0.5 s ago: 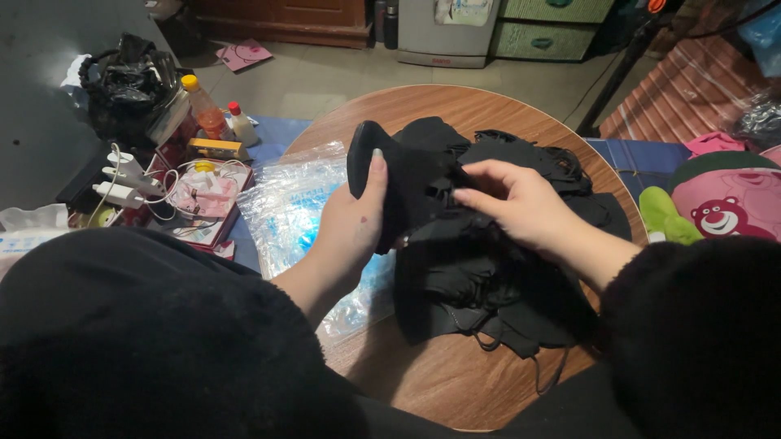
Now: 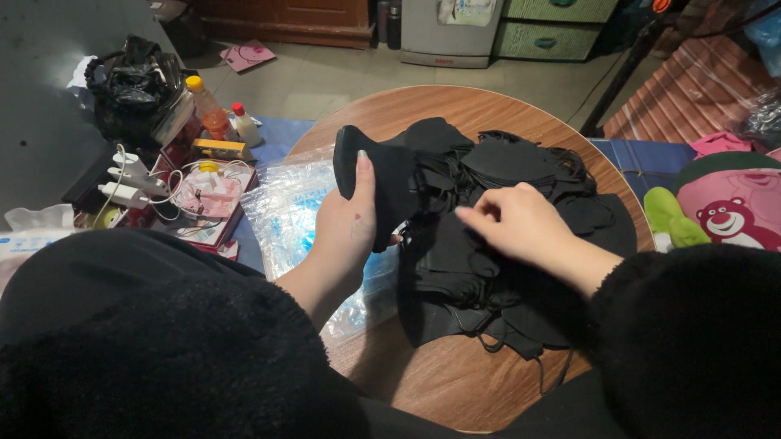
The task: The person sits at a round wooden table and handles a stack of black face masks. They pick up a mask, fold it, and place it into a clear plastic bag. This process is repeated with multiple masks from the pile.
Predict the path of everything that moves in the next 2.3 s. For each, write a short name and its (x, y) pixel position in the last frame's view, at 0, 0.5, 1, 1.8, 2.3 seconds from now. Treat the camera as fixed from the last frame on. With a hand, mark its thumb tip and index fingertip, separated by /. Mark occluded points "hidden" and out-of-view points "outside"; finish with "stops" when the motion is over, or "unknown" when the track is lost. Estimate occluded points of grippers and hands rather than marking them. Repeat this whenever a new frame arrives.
right hand: (460, 218)/(477, 223) (465, 234)/(477, 199) (502, 193)/(489, 184) (479, 250)/(499, 203) (481, 260)/(492, 208)

